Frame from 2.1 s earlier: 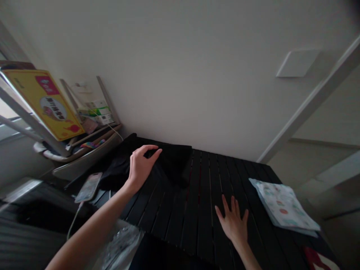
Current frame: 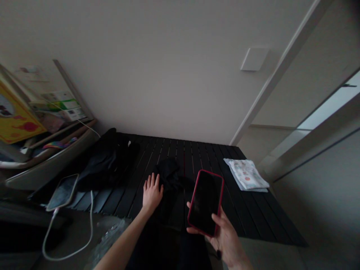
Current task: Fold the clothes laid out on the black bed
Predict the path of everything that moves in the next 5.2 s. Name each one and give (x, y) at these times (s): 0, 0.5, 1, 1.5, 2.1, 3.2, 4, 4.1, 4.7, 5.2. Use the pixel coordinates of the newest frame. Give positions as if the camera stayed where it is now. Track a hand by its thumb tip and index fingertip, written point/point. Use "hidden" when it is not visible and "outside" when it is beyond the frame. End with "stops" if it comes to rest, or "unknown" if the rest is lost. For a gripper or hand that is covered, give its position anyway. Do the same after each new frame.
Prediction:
right hand: (215, 212)/(202, 195) (216, 201)/(197, 197) (209, 224)/(201, 198) (208, 216)/(203, 195) (203, 218)/(203, 197) (209, 210)/(211, 195) (211, 214)/(211, 194) (211, 215)/(212, 195) (211, 216)/(212, 194) (216, 210)/(213, 196)

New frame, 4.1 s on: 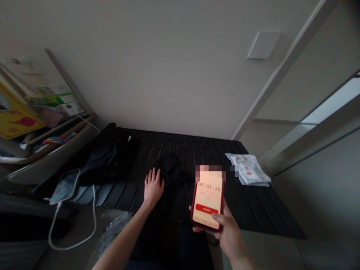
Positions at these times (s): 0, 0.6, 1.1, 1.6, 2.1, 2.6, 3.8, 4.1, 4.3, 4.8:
black SUNDAY FUNDAY T-shirt: (170, 174) (170, 174) (170, 174) (170, 174) (170, 174) (170, 174) (179, 186) (175, 167) (175, 165) (176, 170)
smartphone in red case: (208, 200) (209, 199) (211, 201) (249, 213) (266, 214) (270, 211) (261, 196) stops
right hand: (212, 211)/(213, 190) (213, 212)/(213, 190) (217, 206)/(214, 191) (254, 209)/(243, 213) (273, 208)/(265, 212) (275, 205)/(273, 207) (197, 164)/(198, 161) (186, 146)/(189, 138) (175, 169)/(176, 159) (173, 184)/(170, 170)

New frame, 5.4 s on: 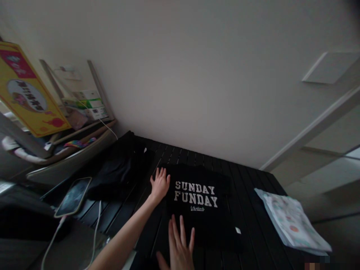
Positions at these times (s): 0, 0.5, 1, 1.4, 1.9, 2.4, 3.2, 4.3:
black SUNDAY FUNDAY T-shirt: (196, 202) (207, 205) (207, 204) (204, 205) (192, 206) (195, 208) (190, 231) (191, 218)
left hand: (169, 175)/(167, 169) (203, 189)/(202, 178) (197, 207)/(198, 192) (193, 220)/(196, 202) (185, 214)/(184, 198) (187, 227)/(190, 212) outside (183, 212)/(181, 197)
right hand: (163, 251)/(171, 222) (185, 251)/(192, 228) (222, 198)/(229, 192) (216, 189)/(220, 183) (189, 195)/(189, 182) (215, 223)/(215, 225) outside (197, 220)/(203, 206)

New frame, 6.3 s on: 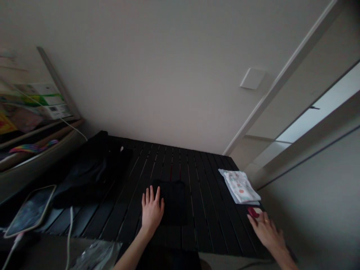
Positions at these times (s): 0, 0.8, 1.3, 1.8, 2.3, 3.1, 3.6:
black SUNDAY FUNDAY T-shirt: (170, 202) (170, 199) (221, 191) (248, 187) (245, 190) stops
black shirt with small chest logo: (87, 173) (87, 173) (87, 173) (87, 173) (90, 172) (105, 184) (135, 195)
left hand: (161, 199)/(159, 187) (160, 200)/(161, 190) (214, 192)/(214, 180) (202, 196)/(206, 185) (108, 171)/(106, 163) (115, 173)/(118, 168) (144, 212)/(145, 187)

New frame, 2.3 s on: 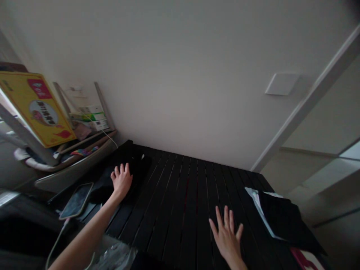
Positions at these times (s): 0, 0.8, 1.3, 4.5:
black shirt with small chest logo: (118, 174) (127, 186) (152, 201) (185, 223)
left hand: (131, 175)/(130, 167) (135, 177)/(138, 173) (159, 220)/(161, 194) (178, 203)/(182, 189)
right hand: (212, 223)/(219, 209) (206, 224)/(212, 211) (207, 224)/(213, 211) (201, 215)/(204, 207)

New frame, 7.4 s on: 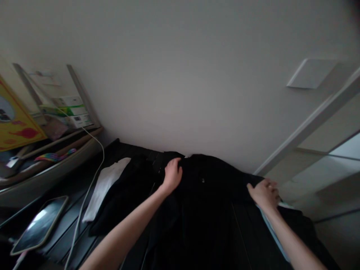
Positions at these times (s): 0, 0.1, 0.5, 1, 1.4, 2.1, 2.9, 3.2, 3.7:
black shirt with small chest logo: (197, 214) (196, 214) (193, 212) (187, 214) (185, 214) (184, 217) (180, 241) (178, 254) (171, 252)
left hand: (180, 169)/(180, 158) (193, 186)/(194, 174) (177, 183)/(182, 177) unknown
right hand: (246, 178)/(253, 173) (226, 185)/(231, 176) (203, 200)/(207, 188) (206, 204)/(211, 191) (206, 205)/(211, 193) (204, 210)/(211, 197) (218, 258)/(223, 236) outside/(238, 260) outside

